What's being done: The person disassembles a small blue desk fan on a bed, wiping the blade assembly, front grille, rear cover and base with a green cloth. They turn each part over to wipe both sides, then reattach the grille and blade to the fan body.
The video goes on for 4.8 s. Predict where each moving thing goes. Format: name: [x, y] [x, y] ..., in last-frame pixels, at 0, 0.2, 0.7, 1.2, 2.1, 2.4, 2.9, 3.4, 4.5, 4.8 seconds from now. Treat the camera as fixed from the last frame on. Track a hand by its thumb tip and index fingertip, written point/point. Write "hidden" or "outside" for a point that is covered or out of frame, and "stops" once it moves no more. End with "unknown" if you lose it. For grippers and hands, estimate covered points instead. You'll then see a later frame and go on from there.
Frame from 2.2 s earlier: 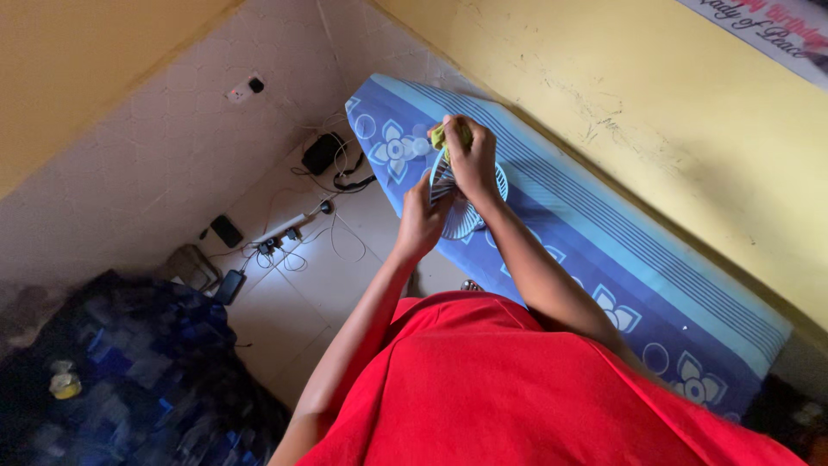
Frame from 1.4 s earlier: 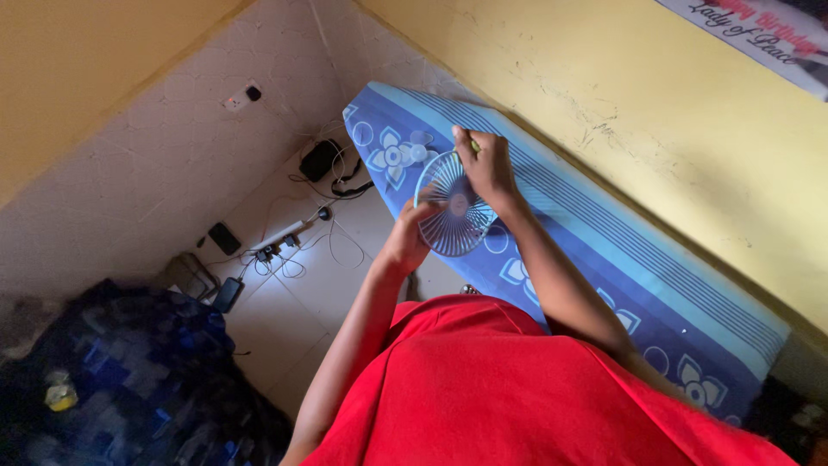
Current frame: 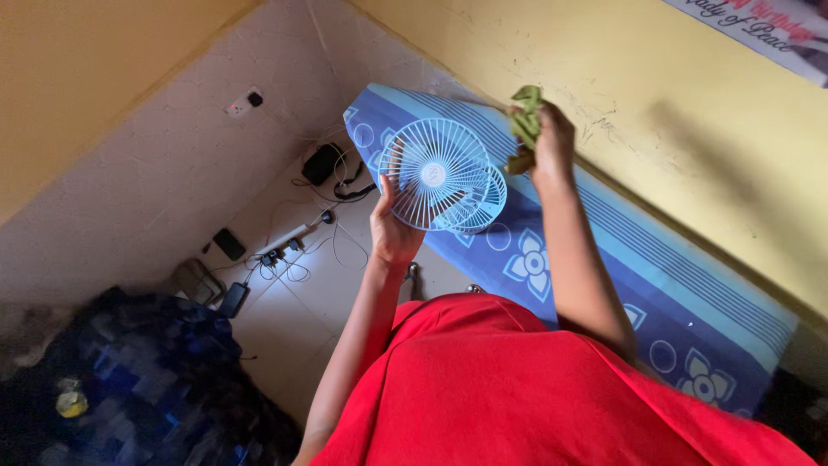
green cloth: [524, 127] [528, 129] [442, 154] [479, 186] [405, 167] [411, 148] [430, 107] [375, 139] [516, 132] [535, 206]
round blue front fan grille: [433, 173] [431, 173] [454, 187] [432, 168] [431, 173] [427, 171] [430, 151] [434, 126] [438, 150] [480, 156]
left hand: [380, 175]/[408, 154] [382, 181]/[404, 155] [400, 182]/[438, 167] [384, 173]/[407, 160] [381, 177]/[416, 147] [385, 176]/[427, 155] [397, 171]/[426, 152] [383, 161]/[403, 141] [397, 175]/[415, 160] [430, 174]/[451, 168]
right hand: [542, 104]/[529, 95] [546, 112]/[540, 90] [447, 120]/[451, 133] [463, 183]/[469, 175] [390, 181]/[391, 129] [413, 132]/[416, 92] [437, 99]/[440, 68] [391, 156]/[374, 120] [542, 114]/[540, 82] [557, 172]/[536, 165]

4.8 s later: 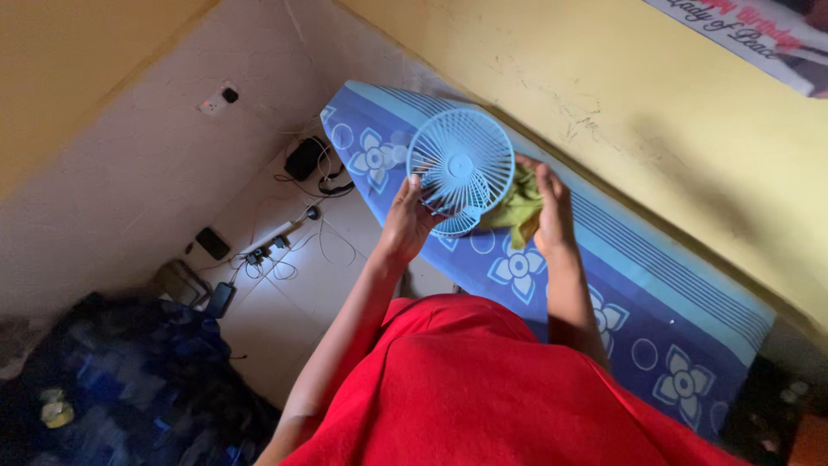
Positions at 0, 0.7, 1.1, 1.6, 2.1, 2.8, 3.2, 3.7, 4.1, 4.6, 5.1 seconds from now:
green cloth: [520, 207] [555, 248] [498, 226] [513, 223] [526, 185] [439, 186] [431, 198] [417, 197] [377, 206] [361, 225] [387, 210]
round blue front fan grille: [461, 163] [526, 243] stops
blue desk fan body: [453, 217] [453, 199] [452, 188] [458, 197] [418, 206] [426, 201] [416, 200] [390, 213] [333, 217] [291, 222] [303, 209]
left hand: [412, 176]/[434, 169] [417, 210]/[410, 215] [405, 196]/[402, 201] [440, 243]/[401, 174] [401, 196]/[380, 176] [405, 171]/[391, 151] [404, 180]/[383, 165] [389, 195]/[380, 192] [352, 205]/[351, 205] [324, 212]/[333, 212] [361, 195]/[355, 198]
right hand: [541, 173]/[520, 165] [553, 211]/[563, 215] [484, 190]/[489, 190] [507, 177]/[519, 202] [534, 140]/[519, 137] [438, 170]/[459, 151] [426, 176]/[445, 170] [409, 177]/[431, 185] [370, 193]/[381, 190] [368, 225]/[365, 214] [389, 195]/[404, 210]

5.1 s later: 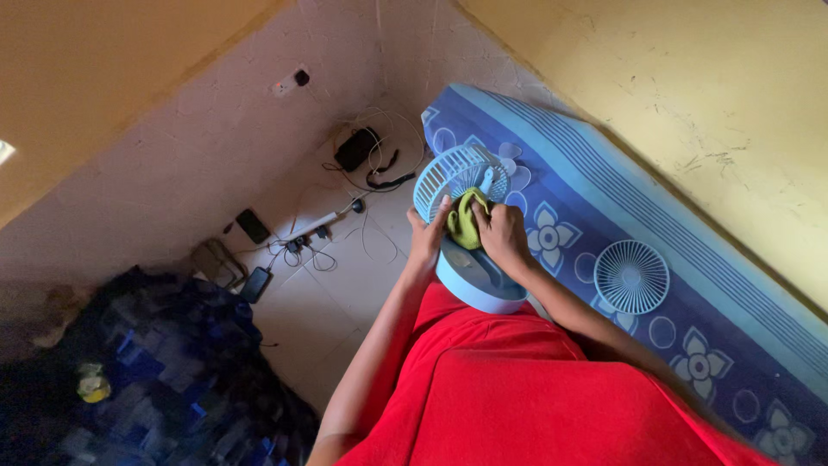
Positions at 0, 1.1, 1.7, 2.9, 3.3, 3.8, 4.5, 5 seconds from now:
green cloth: [466, 217] [462, 203] [441, 230] [564, 151] [486, 207] [458, 205] [463, 201] [476, 225]
blue desk fan body: [468, 227] [454, 229] [446, 228] [429, 212] [422, 197] [428, 208] [440, 189] [407, 191]
left hand: [444, 200]/[429, 201] [456, 246]/[440, 221] [449, 250]/[437, 219] [423, 237]/[435, 223] [432, 216]/[437, 192] [434, 223]/[444, 206] [439, 208]/[447, 189] [411, 211]/[426, 187]
right hand: [472, 203]/[482, 220] [474, 190]/[477, 179] [441, 234]/[453, 203] [596, 141]/[586, 125] [504, 235]/[484, 216] [472, 242]/[457, 236] [451, 222]/[451, 214] [482, 262]/[475, 252]

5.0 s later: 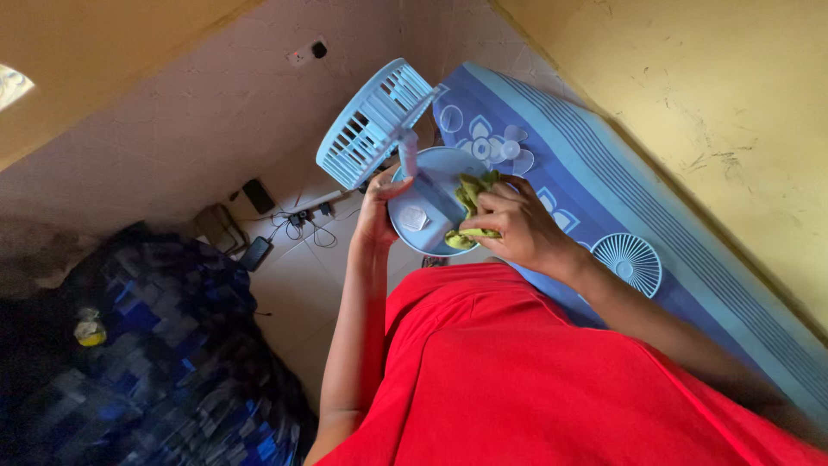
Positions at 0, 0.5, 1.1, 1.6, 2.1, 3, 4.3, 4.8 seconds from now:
green cloth: [474, 205] [471, 185] [468, 168] [476, 181] [492, 217] [477, 194] [539, 173] [461, 185]
blue desk fan body: [409, 166] [412, 149] [419, 152] [437, 149] [445, 162] [424, 165] [425, 187] [424, 189]
left hand: [410, 184]/[428, 164] [417, 164]/[430, 156] [421, 169]/[437, 171] [420, 156]/[445, 147] [433, 178]/[450, 168] [418, 177]/[434, 171] [454, 201]/[452, 174] [445, 204]/[443, 189]
right hand: [475, 241]/[470, 231] [466, 200]/[459, 188] [438, 200]/[438, 178] [432, 216]/[422, 183] [479, 266]/[452, 244] [427, 224]/[417, 200] [564, 142]/[562, 122] [453, 209]/[452, 198]

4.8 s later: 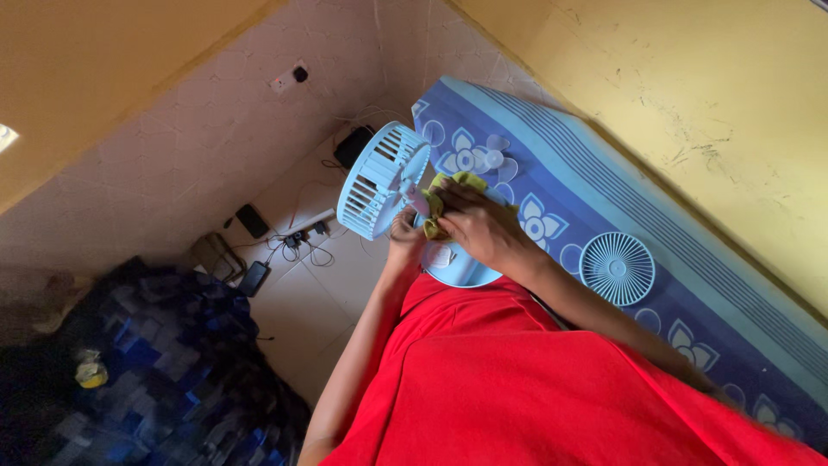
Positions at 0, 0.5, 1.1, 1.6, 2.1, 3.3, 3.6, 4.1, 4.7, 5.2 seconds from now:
green cloth: [449, 198] [457, 212] [458, 204] [460, 197] [449, 200] [474, 203] [467, 204] [474, 203] [484, 204] [485, 205]
blue desk fan body: [414, 203] [405, 199] [410, 203] [401, 197] [407, 195] [427, 194] [419, 198] [426, 197] stops
left hand: [436, 216]/[434, 201] [420, 208]/[407, 192] [433, 209]/[425, 185] [424, 202]/[415, 182] [427, 205]/[420, 184] [433, 219]/[431, 204] [428, 221]/[428, 208] [440, 222]/[436, 205] [437, 216]/[439, 198] [431, 216]/[434, 198]
right hand: [443, 222]/[442, 211] [483, 223]/[484, 212] [473, 198]/[481, 184] [457, 212]/[450, 194] [462, 212]/[450, 191] [492, 207]/[485, 182] [487, 206]/[479, 181] [492, 207]/[484, 180] [496, 207]/[490, 181] [504, 208]/[497, 185]

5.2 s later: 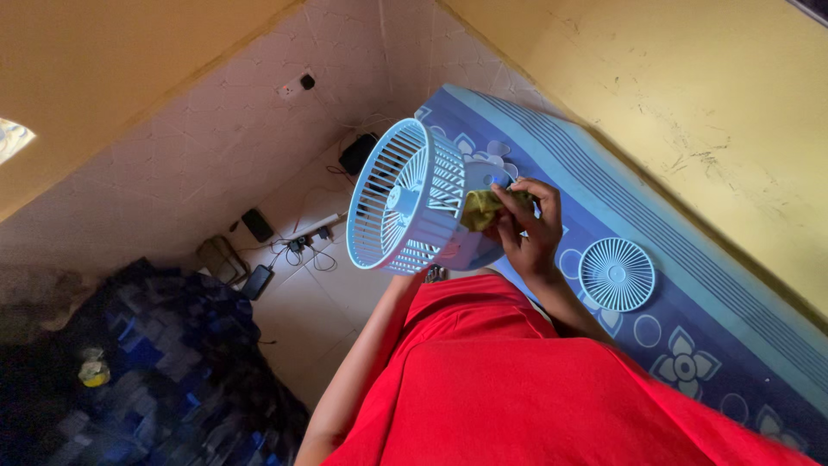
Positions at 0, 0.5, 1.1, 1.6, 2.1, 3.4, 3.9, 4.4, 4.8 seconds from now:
green cloth: [484, 208] [462, 195] [460, 211] [460, 202] [429, 221] [467, 220] [511, 208] [495, 240] [539, 281]
blue desk fan body: [431, 203] [424, 194] [402, 201] [405, 194] [402, 196] [393, 172] [466, 164] [499, 189] [483, 201]
left hand: [432, 220]/[435, 203] [437, 216]/[431, 204] [409, 209]/[409, 201] [415, 203]/[404, 188] [416, 204]/[416, 195] [421, 171]/[405, 154] [483, 168]/[488, 167] [507, 198]/[520, 212] [490, 206]/[495, 199]
right hand: [503, 212]/[496, 189] [468, 195]/[464, 180] [476, 224]/[470, 203] [472, 206]/[475, 175] [437, 218]/[426, 205] [454, 226]/[466, 212] [501, 215]/[510, 199] [497, 244]/[497, 233] [556, 295]/[534, 283]

